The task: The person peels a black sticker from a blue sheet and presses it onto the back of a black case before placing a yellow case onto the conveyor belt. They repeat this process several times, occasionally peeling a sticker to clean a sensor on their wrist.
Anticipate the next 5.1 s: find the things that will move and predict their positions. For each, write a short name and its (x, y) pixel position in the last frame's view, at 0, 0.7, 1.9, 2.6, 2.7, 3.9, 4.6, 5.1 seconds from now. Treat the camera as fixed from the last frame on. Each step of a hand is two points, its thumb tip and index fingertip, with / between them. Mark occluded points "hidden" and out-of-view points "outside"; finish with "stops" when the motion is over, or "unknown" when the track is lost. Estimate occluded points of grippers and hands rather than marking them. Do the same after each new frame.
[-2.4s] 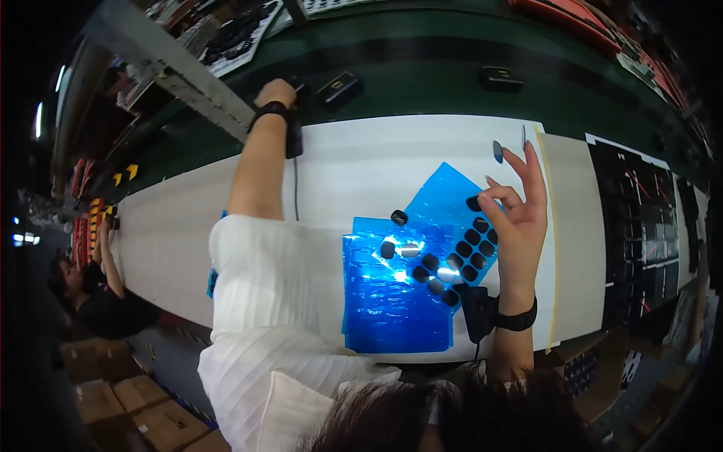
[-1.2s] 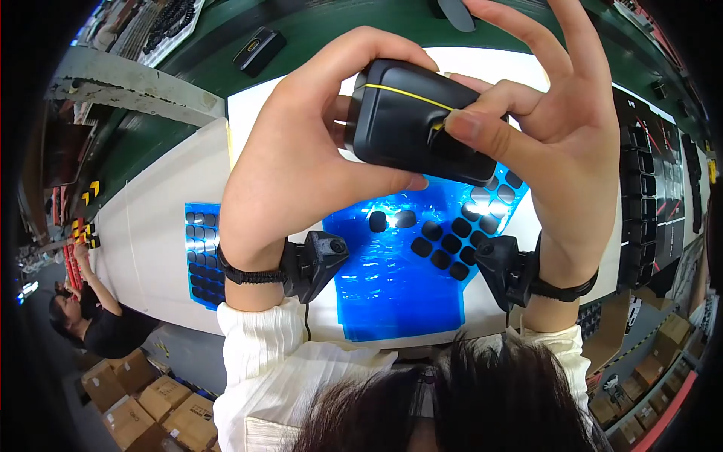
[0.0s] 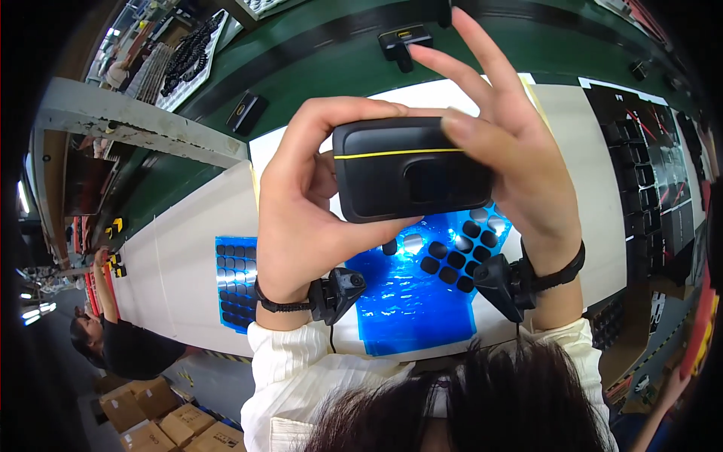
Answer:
black case with yellow interior: (412, 167) (428, 133) (242, 107) stops
black case with yellow interior: (246, 113) (246, 113) hidden (370, 194) (412, 183) (388, 170) (435, 137) (404, 39)
black sticker: (403, 58) hidden (454, 104) (415, 186) (421, 198) (410, 172) hidden hidden
black sticker: (444, 12) (504, 6) hidden (431, 29) (436, 32) hidden hidden (480, 55)
left hand: (417, 226)/(386, 110) (409, 168)/(388, 70) (203, 144)/(195, 132) (378, 242)/(350, 147) (414, 243)/(385, 131) (414, 226)/(359, 117) (398, 173)/(359, 81) (383, 57)/(367, 19)
right hand: (426, 142)/(460, 22) (462, 83)/(509, 12) (466, 95)/(494, 13) (467, 172)/(500, 65) (473, 176)/(505, 72) (430, 204)/(462, 87) (417, 115)/(472, 14) (487, 69)/(509, 19)

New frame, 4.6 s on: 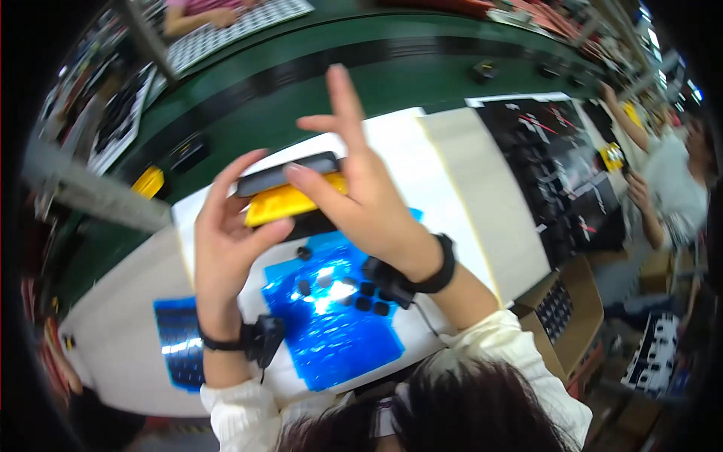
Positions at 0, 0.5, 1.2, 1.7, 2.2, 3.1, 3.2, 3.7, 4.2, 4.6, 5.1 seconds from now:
black case with yellow interior: (291, 194) (295, 98) (275, 109) stops
black case with yellow interior: (188, 151) (188, 151) (169, 164) (233, 122) (290, 196) (297, 193) (297, 190) (298, 178) (265, 100) (161, 171) (161, 171)
black sticker: hidden (339, 111) (361, 119) (376, 129) (307, 212) (305, 208) (305, 203) (300, 192) hidden hidden hidden
left hand: (286, 225)/(249, 151) (280, 116)/(265, 80) (152, 164)/(151, 169) (235, 144)/(212, 109) (307, 252)/(257, 146) (304, 252)/(252, 146) (303, 243)/(257, 141) (286, 189)/(254, 121) (259, 111)/(246, 82) (262, 161)/(251, 124) (252, 221)/(250, 199)
right hand: (294, 174)/(331, 76) (347, 122)/(365, 72) (375, 116)/(379, 109) (386, 124)/(394, 121) (314, 197)/(325, 197) (306, 190)/(310, 100) (307, 188)/(311, 103) (306, 148)/(337, 76) (302, 227)/(290, 204) (317, 256)/(299, 244) (307, 253)/(292, 237)

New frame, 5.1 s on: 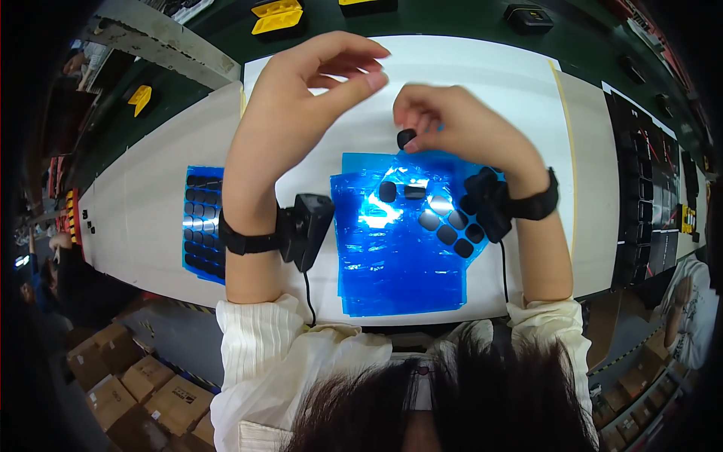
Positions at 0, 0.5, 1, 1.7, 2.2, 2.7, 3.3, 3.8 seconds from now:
small black cover piece: (407, 139) (464, 155) (459, 116) (460, 110) (475, 110) (471, 100) (288, 163) (175, 401)
left hand: (377, 79)/(378, 56) (442, 136)/(456, 140) (439, 142)/(448, 60) (434, 117)/(442, 62) (437, 121)/(455, 78) (465, 115)/(463, 81) (244, 142)/(340, 38) (178, 417)/(164, 395)
right hand: (413, 150)/(405, 124) (469, 156)/(464, 82) (471, 161)/(493, 101) (456, 153)/(474, 120) (468, 121)/(490, 111) (460, 139)/(516, 110) (625, 125)/(679, 119) (270, 356)/(263, 354)

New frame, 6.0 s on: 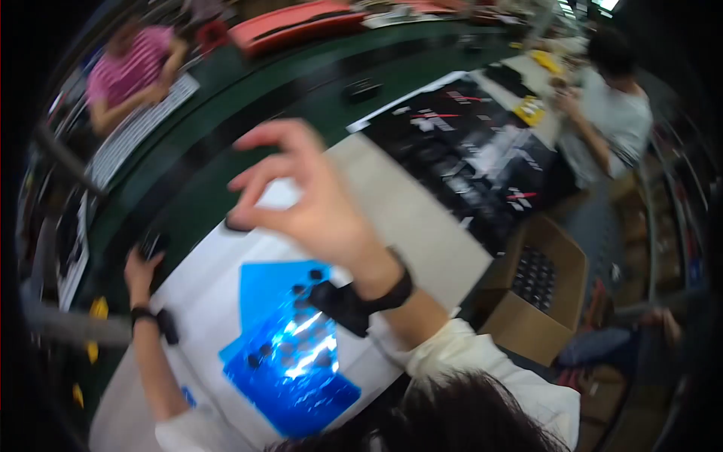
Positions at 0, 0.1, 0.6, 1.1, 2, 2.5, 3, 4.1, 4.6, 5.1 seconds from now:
black case with yellow interior: (152, 244) (145, 239) (176, 318) (154, 356) (146, 379) (153, 376) (150, 374) (145, 258) (137, 259) (118, 302)
black sticker: (237, 223) (246, 213) (232, 277) (222, 324) (219, 329) (218, 325) (209, 324) hidden hidden hidden
black sticker: (274, 342) (274, 342) (274, 342) (274, 342) (274, 342) (274, 342) (274, 342) (274, 342) (274, 343) (258, 341)
left hand: (159, 251)/(142, 239) (153, 251)/(134, 238) (211, 336)/(176, 267) (242, 359)/(183, 284) (242, 351)/(189, 287) (241, 349)/(190, 287) (236, 346)/(178, 290) (159, 259)/(130, 231) (159, 246)/(143, 230) (252, 304)/(242, 293)
right hand: (244, 212)/(257, 134) (246, 210)/(256, 133) (229, 269)/(219, 177) (209, 321)/(190, 223) (212, 323)/(187, 248) (218, 316)/(188, 262) (212, 320)/(167, 267) (261, 309)/(229, 280) (282, 340)/(264, 337) (269, 341)/(253, 326)

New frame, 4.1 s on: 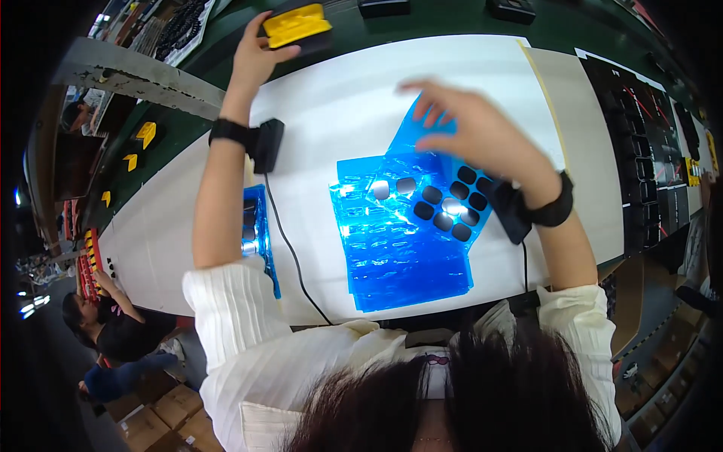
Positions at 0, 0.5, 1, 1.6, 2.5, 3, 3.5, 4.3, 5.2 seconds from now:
black case with yellow interior: (297, 29) (285, 28) (149, 113) stops
black case with yellow interior: (384, 6) (384, 6) (384, 6) (349, 6) hidden hidden (429, 86) (435, 112) (483, 67)
black sticker: (406, 185) (405, 188) (414, 171) (605, 68) (631, 66) (673, 171) (566, 110) (471, 125) (474, 101)
left hand: (300, 50)/(275, 13) (304, 39)/(292, 17) (395, 137)/(390, 121) (333, 29)/(316, 2) (415, 87)/(359, 21) (412, 125)/(346, 36) (453, 166)/(396, 29) (460, 182)/(424, 37) (457, 139)/(418, 15)
right hand: (428, 140)/(409, 91) (412, 190)/(397, 176) (421, 179)/(417, 152) (609, 83)/(624, 37) (620, 72)/(626, 27) (649, 190)/(669, 177) (589, 113)/(586, 93) (482, 118)/(495, 121) (484, 87)/outside

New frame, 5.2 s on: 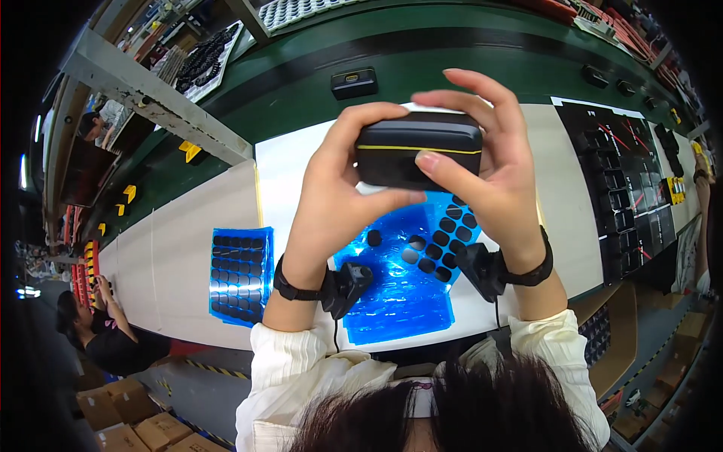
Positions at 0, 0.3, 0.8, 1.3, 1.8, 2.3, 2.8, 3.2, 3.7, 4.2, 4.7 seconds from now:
black case with yellow interior: (418, 151) (440, 135) (417, 72) (375, 75) stops
black case with yellow interior: (354, 82) (354, 82) (354, 82) (354, 82) (313, 95) (342, 96) (396, 219) (375, 226) (338, 239) stops
black sticker: (374, 238) (374, 238) (374, 238) (372, 240) (418, 184) (486, 241) (485, 287) (481, 328) (497, 348) (490, 345) (482, 356)
left hand: (423, 194)/(394, 101) (429, 164)/(413, 87) (406, 75)/(400, 46) (301, 102)/(284, 71) (313, 112)/(304, 83) (352, 130)/(330, 81) (401, 221)/(399, 186) (456, 337)/(457, 311) (474, 350)/(473, 340) (457, 357)/(468, 350) (482, 352)/(485, 329)
right hand: (434, 156)/(442, 78) (455, 113)/(465, 79) (415, 170)/(415, 149) (375, 241)/(374, 227) (430, 194)/(435, 185) (472, 241)/(492, 245) (499, 259)/(502, 282) (503, 294)/(495, 311) (531, 313)/(504, 338) (537, 295)/(508, 334) (492, 317)/(468, 348)

